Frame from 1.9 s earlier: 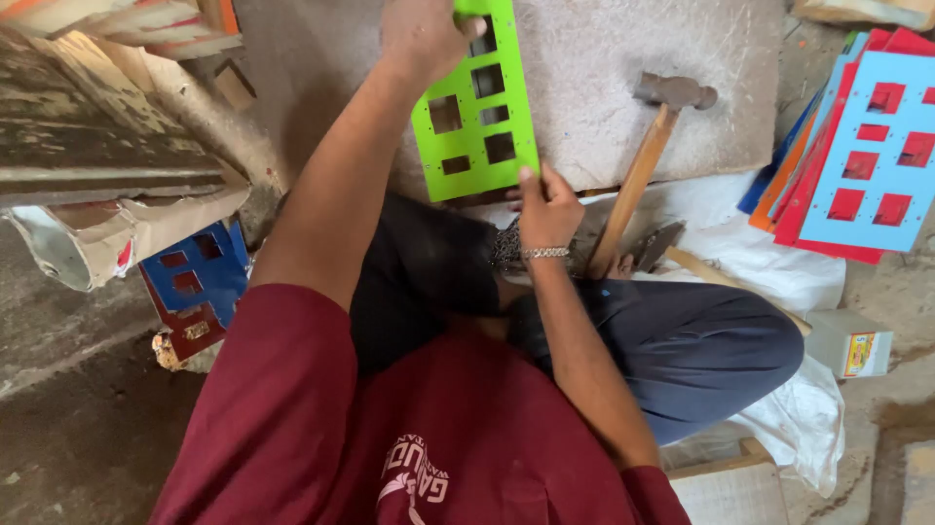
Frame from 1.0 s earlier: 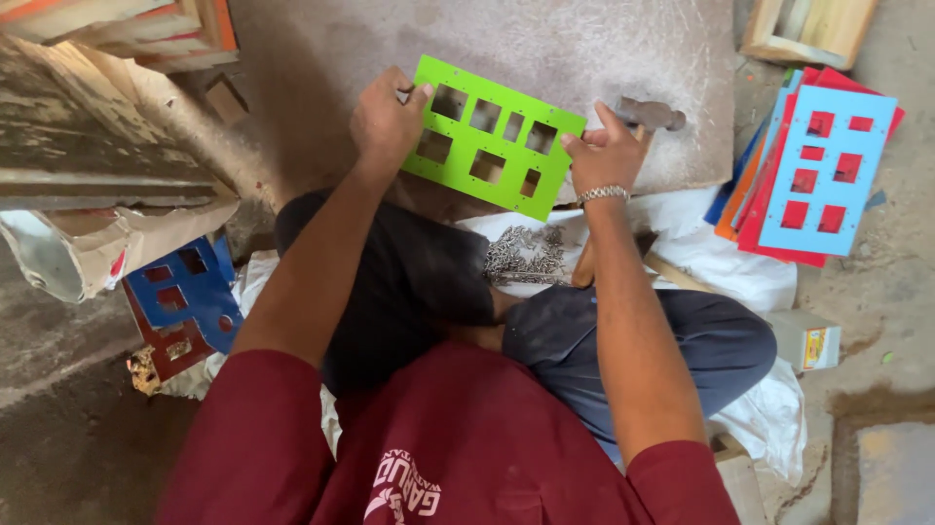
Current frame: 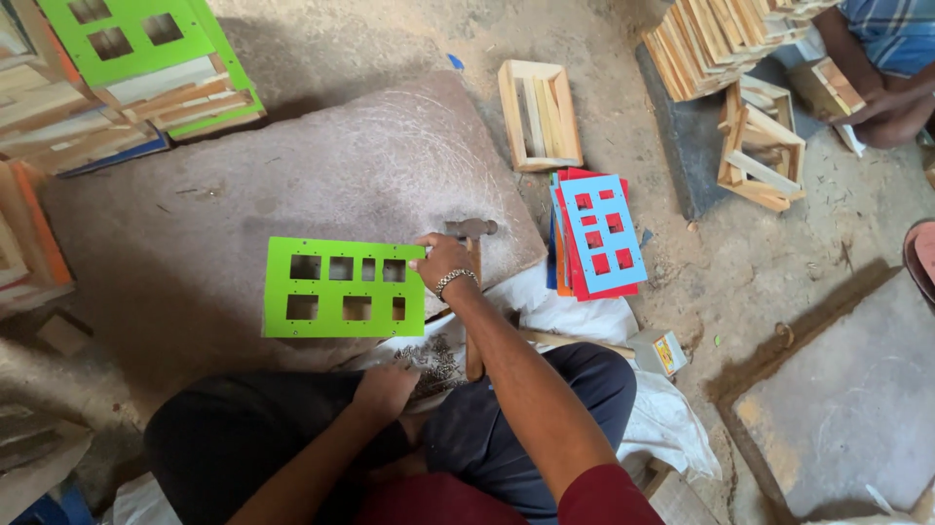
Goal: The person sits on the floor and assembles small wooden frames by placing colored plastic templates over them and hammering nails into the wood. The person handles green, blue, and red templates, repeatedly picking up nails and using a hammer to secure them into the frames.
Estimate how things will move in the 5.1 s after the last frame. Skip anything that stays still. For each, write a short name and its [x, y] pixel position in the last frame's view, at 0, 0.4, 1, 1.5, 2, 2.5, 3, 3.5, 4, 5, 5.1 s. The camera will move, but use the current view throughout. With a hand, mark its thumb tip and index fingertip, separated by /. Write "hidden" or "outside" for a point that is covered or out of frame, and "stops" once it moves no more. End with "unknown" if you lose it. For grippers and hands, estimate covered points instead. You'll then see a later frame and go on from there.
wooden-handled ball-peen hammer: [473, 270] [473, 270] [473, 270] [473, 270] [473, 279] [461, 277] [438, 278] [448, 274] [442, 276] [459, 277] [447, 269]
left hand: [411, 383]/[414, 377] [415, 389]/[411, 388] [376, 249]/[378, 244] [391, 250]/[394, 244] [391, 252]/[397, 249] [390, 251]/[379, 228] [393, 252]/[369, 227] [394, 252]/[368, 227] [394, 252]/[368, 224] [375, 248]/[365, 227] [370, 244]/[362, 226]
right hand: [411, 265]/[418, 248] [409, 264]/[415, 247] [411, 266]/[415, 247] [411, 266]/[416, 243] [463, 305]/[473, 304] [455, 318]/[472, 283] [445, 327]/[451, 286] [444, 320]/[450, 279] [448, 327]/[452, 286] [454, 324]/[468, 291] [447, 331]/[455, 295]

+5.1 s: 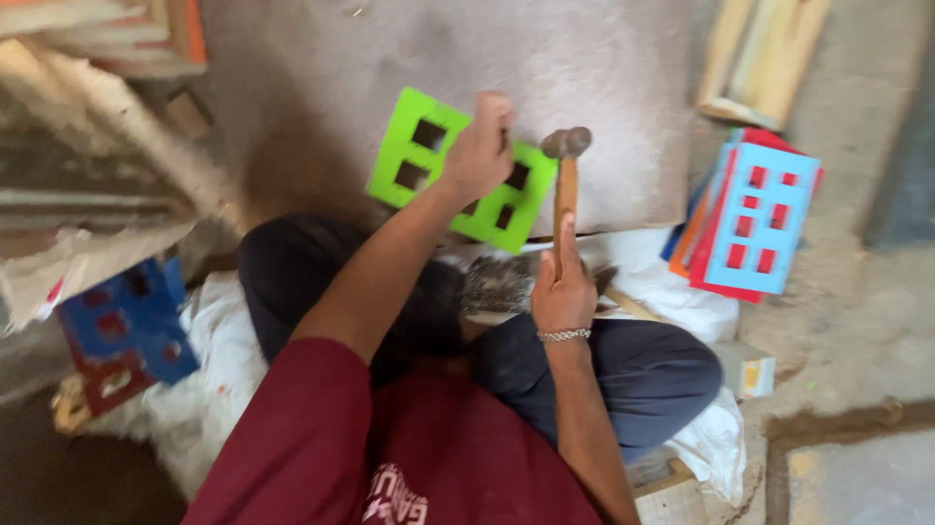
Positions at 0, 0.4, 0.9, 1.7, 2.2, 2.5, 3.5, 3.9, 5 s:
green cutout plate on wooden frame: [462, 171] [462, 171] [462, 171] [462, 171] [462, 171] [462, 171] [462, 171] [462, 171] [510, 203]
wooden-handled ball-peen hammer: [565, 197] [598, 230] [591, 236] [594, 250] [598, 223] [534, 188] [495, 156] [722, 164] [614, 220]
left hand: [495, 138]/[497, 115] [510, 275]/[510, 267] [479, 291]/[491, 282] [434, 109]/[444, 97] [441, 116]/[450, 107] [443, 114]/[447, 91] [444, 105]/[419, 66] [436, 104]/[421, 72] [449, 245]/[464, 238]
right hand: [539, 263]/[564, 230] [575, 257]/[605, 231] [573, 257]/[605, 234] [576, 265]/[605, 237] [554, 277]/[597, 240] [515, 252]/[541, 212] [490, 214]/[503, 164] [530, 205]/[552, 169] [595, 244]/[625, 219]

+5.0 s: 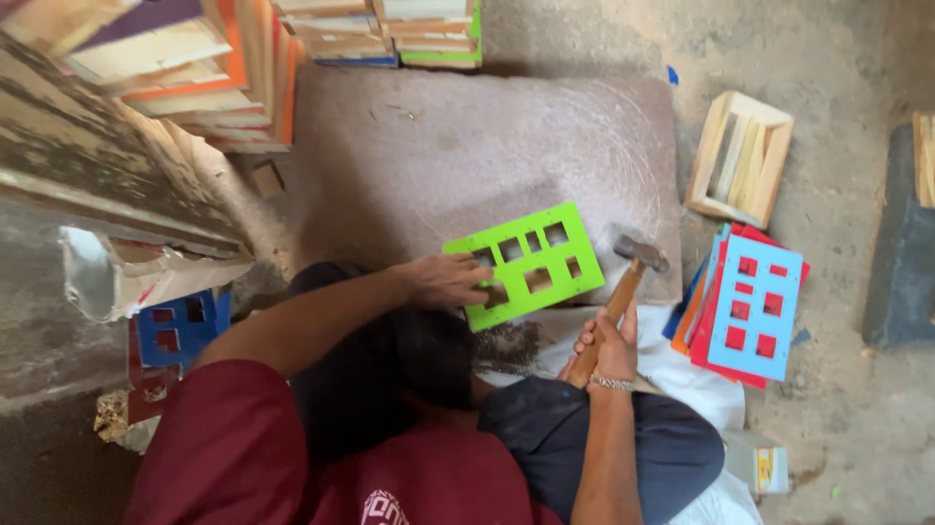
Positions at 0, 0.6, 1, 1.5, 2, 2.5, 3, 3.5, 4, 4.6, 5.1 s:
green cutout plate on wooden frame: [523, 267] outside outside stops
wooden-handled ball-peen hammer: [619, 296] [619, 280] [618, 289] [616, 285] [617, 283] [602, 299] [592, 262] [586, 242] [534, 331] [480, 234] [576, 332]
open wooden box frame: [739, 159] [739, 159] [739, 159] [761, 111] [499, 181] [455, 225] [469, 202] [465, 201] [475, 187] [536, 177] [517, 177]
left hand: [468, 305]/[482, 298] outside [580, 53]/[567, 23] [728, 158]/[726, 139] [563, 235]/[533, 233] [471, 193]/[464, 169] [464, 206]/[473, 183] [462, 217]/[470, 182] [429, 221]/[395, 188] [461, 206]/[447, 186] [509, 179]/[498, 146]
right hand: [601, 314]/[629, 296] [598, 294]/[624, 279] [596, 294]/[609, 288] [593, 295]/[589, 284] [596, 285]/[589, 283] [589, 300]/[582, 296] [568, 302]/[611, 263] [559, 288]/[596, 248] [515, 364]/[547, 317] [472, 290]/[492, 244] [548, 365]/[593, 325]

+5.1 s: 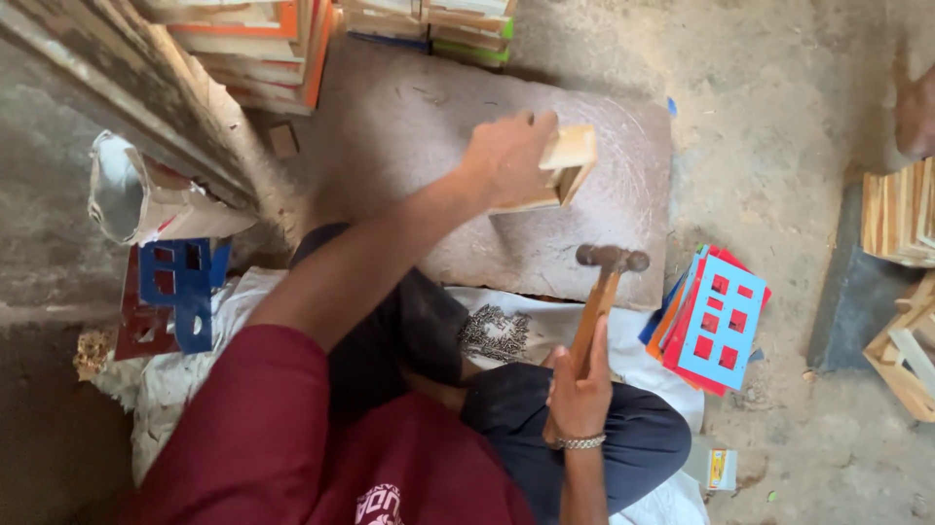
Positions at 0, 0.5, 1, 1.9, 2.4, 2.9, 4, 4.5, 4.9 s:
wooden-handled ball-peen hammer: [593, 318] [659, 216] [645, 270] [605, 271] stops
open wooden box frame: [548, 166] [592, 167] [540, 159] [484, 203] [498, 211] [479, 246] hidden hidden hidden
light blue cutout plate: [722, 321] [722, 321] [722, 321] [725, 291] [667, 226] [493, 214] [502, 204] stops
left hand: [545, 165]/[541, 132] [581, 153]/[580, 142] [522, 143]/[522, 120] [469, 249]/[475, 242] [461, 203]/[453, 187] [431, 178]/[429, 167] [428, 201]/[422, 208] [431, 207]/[424, 202] [490, 334]/[495, 328]
right hand: [563, 347]/[607, 313] [617, 275]/[663, 231] [607, 287]/[668, 260] [699, 292]/[716, 302] [639, 279]/[655, 268] [515, 265]/[535, 226] [520, 254]/[543, 229] [526, 267]/[555, 240] [557, 307]/[608, 298]

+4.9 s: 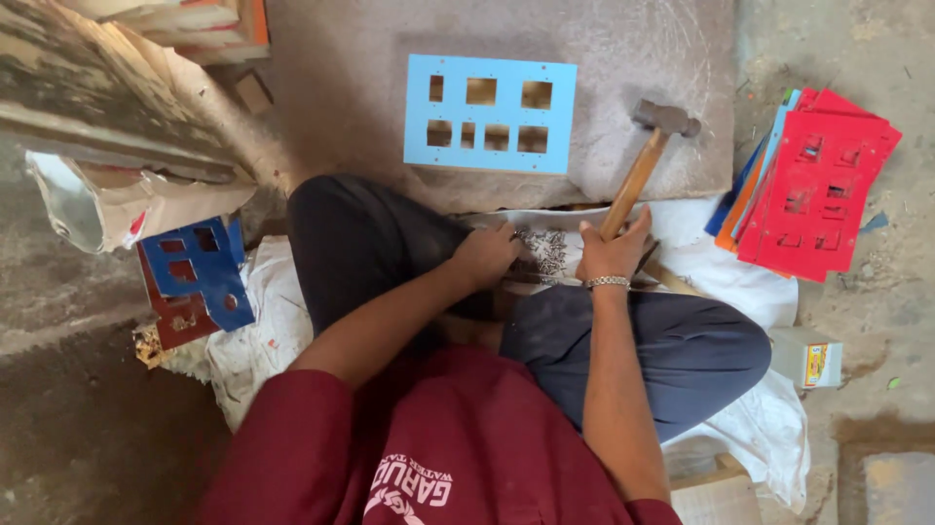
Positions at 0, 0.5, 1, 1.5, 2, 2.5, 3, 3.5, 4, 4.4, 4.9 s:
wooden-handled ball-peen hammer: [637, 175] [635, 172] [637, 162] [650, 147] [657, 136] [594, 91] [588, 87] [590, 81] [627, 147] [630, 162] [629, 171]
left hand: [509, 263]/[514, 255] [508, 262]/[515, 254] [533, 217]/[537, 212] [562, 47]/[572, 41] [557, 59]/[568, 52] [554, 59]/[554, 17] [553, 61]/[542, 17] [551, 61]/[538, 18] [552, 55]/[546, 17] [565, 169]/[573, 173] [509, 263]/[522, 253]
right hand: [582, 224]/[645, 206] [589, 209]/[607, 197] [592, 202]/[608, 189] [606, 198]/[615, 187] [625, 183]/[629, 176] [579, 172]/[612, 132] [578, 170]/[606, 125] [580, 169]/[606, 121] [598, 207]/[639, 174] [612, 205]/[638, 178] [606, 205]/[635, 182]

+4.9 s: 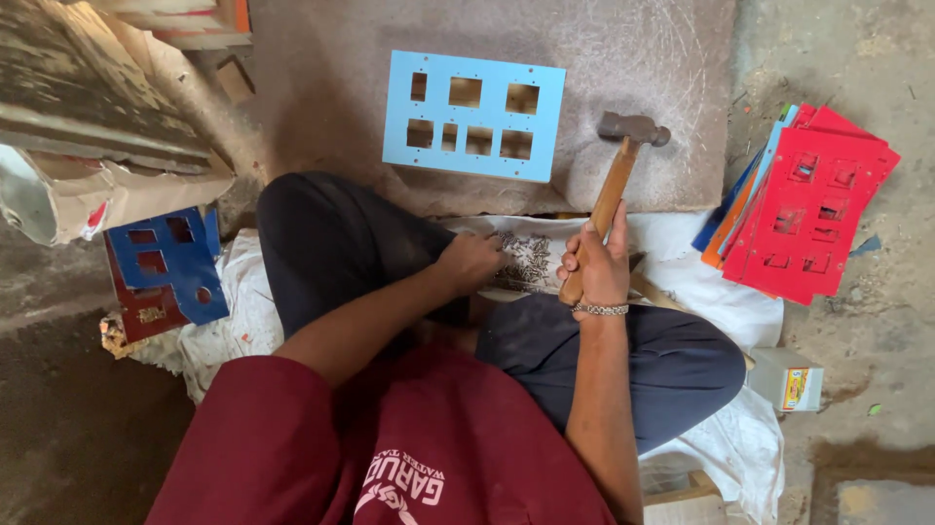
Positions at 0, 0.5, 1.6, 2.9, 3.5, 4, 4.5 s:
wooden-handled ball-peen hammer: [611, 193] [610, 191] [615, 190] [585, 126] [573, 113] [577, 121] [589, 119]
left hand: [493, 275]/[506, 264] [499, 271]/[507, 265] [506, 191]/[512, 188] [542, 67]/[548, 50] [538, 69]/[522, 25] [538, 74]/[522, 20] [529, 69]/[522, 30]
right hand: [587, 225]/[620, 201] [586, 222]/[621, 197] [589, 221]/[624, 196] [562, 199]/[591, 156] [554, 185]/[581, 139] [559, 187]/[586, 141] [574, 195]/[603, 154]

